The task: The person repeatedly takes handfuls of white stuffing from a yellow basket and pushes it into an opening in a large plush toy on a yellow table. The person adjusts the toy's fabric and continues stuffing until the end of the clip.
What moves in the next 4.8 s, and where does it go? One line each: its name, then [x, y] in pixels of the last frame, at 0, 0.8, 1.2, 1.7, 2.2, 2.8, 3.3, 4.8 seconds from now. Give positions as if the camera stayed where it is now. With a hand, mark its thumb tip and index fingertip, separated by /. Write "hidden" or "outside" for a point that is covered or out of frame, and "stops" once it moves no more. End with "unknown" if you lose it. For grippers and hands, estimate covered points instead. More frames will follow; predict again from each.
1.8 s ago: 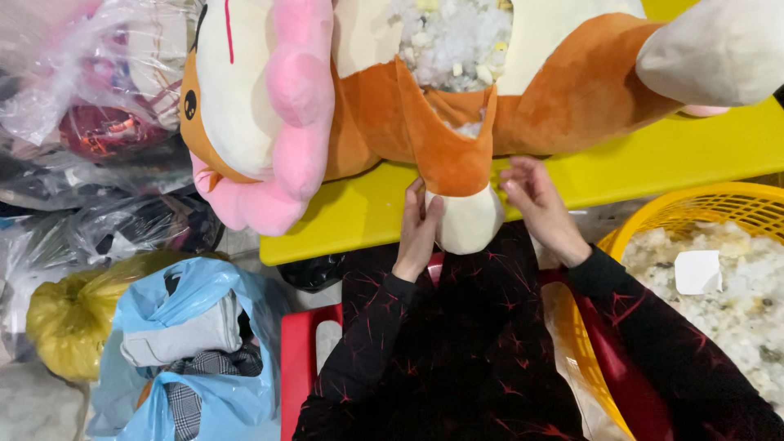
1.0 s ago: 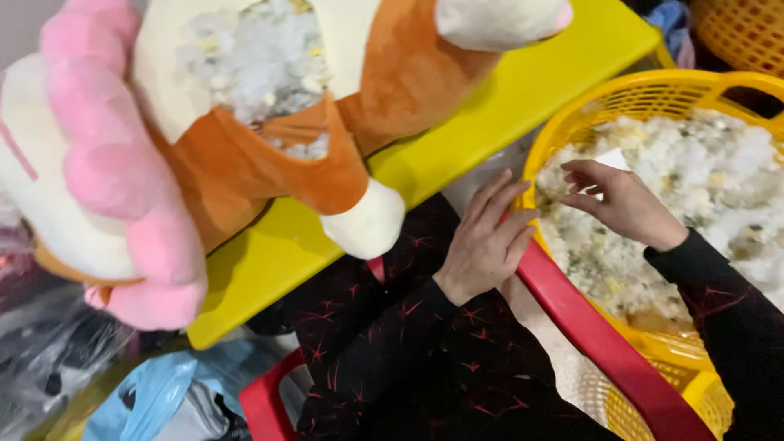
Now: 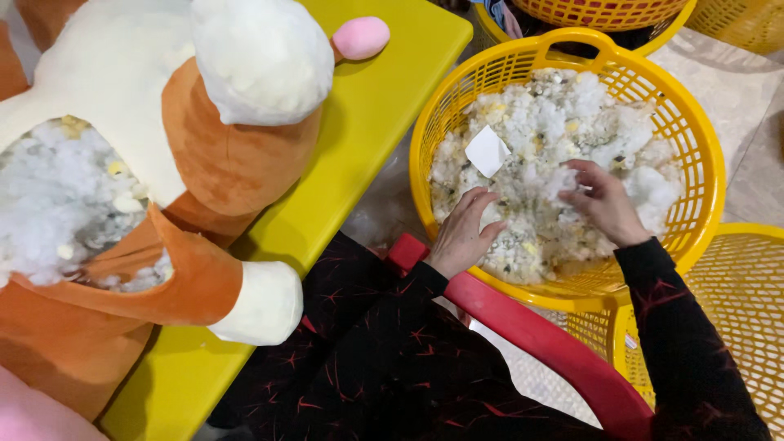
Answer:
large orange and white plush lion with pink mane: [67, 245] [67, 245] [28, 226] [25, 225] [53, 219] [41, 231] [33, 230] [30, 229]
handful of white stuffing: [543, 208] [29, 281] [35, 273] [63, 281] [78, 274] [47, 307] [17, 314] [62, 291]
left hand: [503, 224]/[494, 193] [33, 275]/outside [47, 281]/[7, 258] [118, 309]/[97, 288] [171, 325]/[110, 291] [143, 339]/[96, 311] [54, 324]/[44, 322] [143, 306]/[108, 291]
right hand: [564, 198]/[567, 171] [107, 239]/[78, 216] [121, 261]/[127, 252] [133, 264]/[58, 255] [134, 289]/[130, 275] [115, 313]/[51, 269] [61, 307]/[44, 290] [125, 273]/[112, 259]

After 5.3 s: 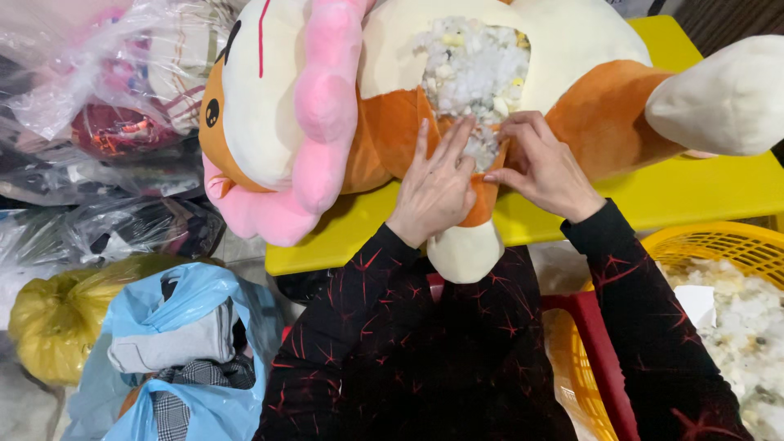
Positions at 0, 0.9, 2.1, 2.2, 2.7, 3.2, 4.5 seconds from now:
handful of white stuffing: [481, 147] [476, 171] [471, 164] [471, 164] [473, 170] [491, 142] [491, 142]
left hand: [466, 185]/[462, 171] [469, 184]/[460, 179] [462, 180]/[457, 171] [462, 177]/[457, 166] [463, 174]/[455, 171] [484, 110]/[458, 20] [465, 112]/[469, 71]
right hand: [487, 180]/[495, 136] [487, 198]/[499, 182] [475, 197]/[476, 176] [475, 198]/[481, 170] [477, 197]/[482, 177] [501, 112]/[518, 55] [507, 79]/[517, 45]

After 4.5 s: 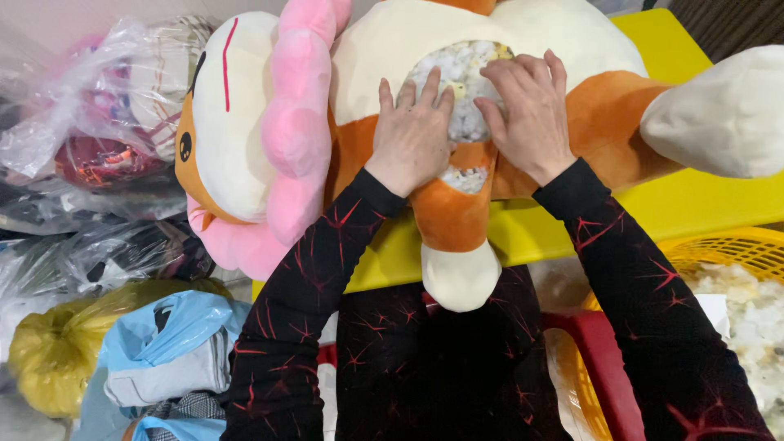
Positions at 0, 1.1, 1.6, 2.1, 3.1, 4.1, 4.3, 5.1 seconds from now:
large orange and white plush lion with pink mane: [429, 116] [437, 121] [437, 116] [436, 136] [438, 140] [430, 133] [441, 124] [434, 132]
left hand: [441, 137]/[443, 95] [448, 63]/outside [391, 28]/outside [460, 131]/[463, 89] [439, 116]/[442, 85] [421, 135]/[414, 131] [432, 106]/[421, 97] [434, 109]/[425, 97]
right hand: [481, 103]/[488, 69] [499, 61]/outside [511, 30]/[513, 38] [493, 87]/[473, 52] [460, 122]/[462, 105] [504, 116]/[509, 111] [490, 95]/[498, 92] [488, 105]/[505, 82]

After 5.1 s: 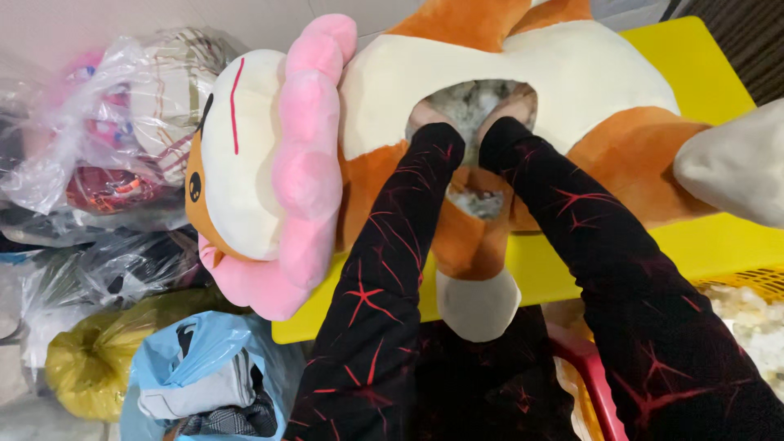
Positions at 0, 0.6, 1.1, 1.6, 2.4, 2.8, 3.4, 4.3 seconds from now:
large orange and white plush lion with pink mane: [441, 145] [446, 135] [445, 157] [418, 153] [418, 153] [418, 153] [418, 153] [425, 122]
handful of white stuffing: hidden hidden hidden hidden outside outside outside [478, 99]
left hand: [441, 125]/[431, 111] [450, 108]/[441, 99] [475, 166]/[484, 137] [748, 383]/[762, 373] [738, 425]/[751, 409] outside outside [444, 115]/[454, 92]
right hand: [498, 120]/[516, 94] [470, 122]/[481, 84] [534, 162]/[505, 128] [764, 383]/[778, 350] outside/[725, 439] outside outside [486, 129]/[499, 78]

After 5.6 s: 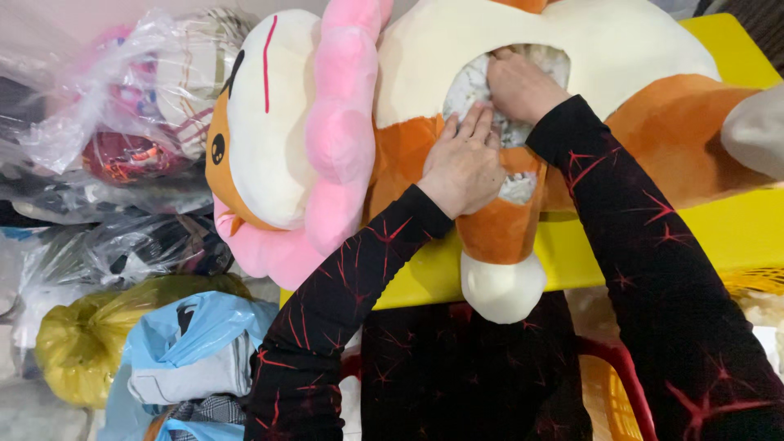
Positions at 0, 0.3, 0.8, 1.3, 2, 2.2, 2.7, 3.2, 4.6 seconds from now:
handful of white stuffing: [480, 88] [494, 90] [515, 86] [551, 104] [551, 104] [551, 104] [551, 104] [551, 104] hidden
handful of white stuffing: hidden hidden hidden hidden outside outside outside outside [526, 75]
left hand: [494, 167]/[489, 128] [493, 155]/[484, 112] [486, 100]/[468, 66] [569, 150]/[576, 111] outside outside outside outside [508, 117]/[521, 75]
right hand: [497, 88]/[493, 72] [545, 97]/[522, 74] [537, 111]/[542, 86] outside outside outside outside outside [535, 120]/[550, 68]

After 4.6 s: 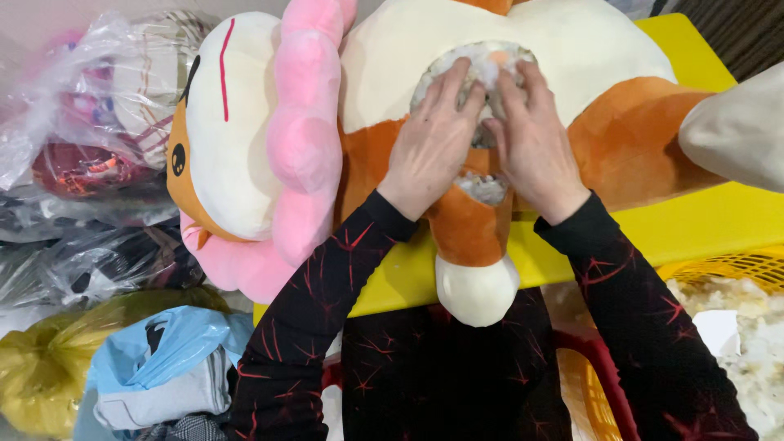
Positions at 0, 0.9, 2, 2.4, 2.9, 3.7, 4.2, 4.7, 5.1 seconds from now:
handful of white stuffing: [485, 78] [491, 88] [485, 101] stops
handful of white stuffing: hidden hidden outside [755, 420] outside outside outside outside [665, 225]
left hand: [466, 121]/[477, 80] [469, 121]/[477, 108] [783, 422]/outside [751, 380]/[769, 365] [739, 368]/[754, 356] outside outside outside [602, 174]/[594, 134]
right hand: [493, 124]/[504, 73] [525, 132]/[524, 98] [659, 399]/[686, 383] [652, 405]/[651, 403] [653, 382]/[647, 378] outside outside outside [627, 223]/[641, 188]

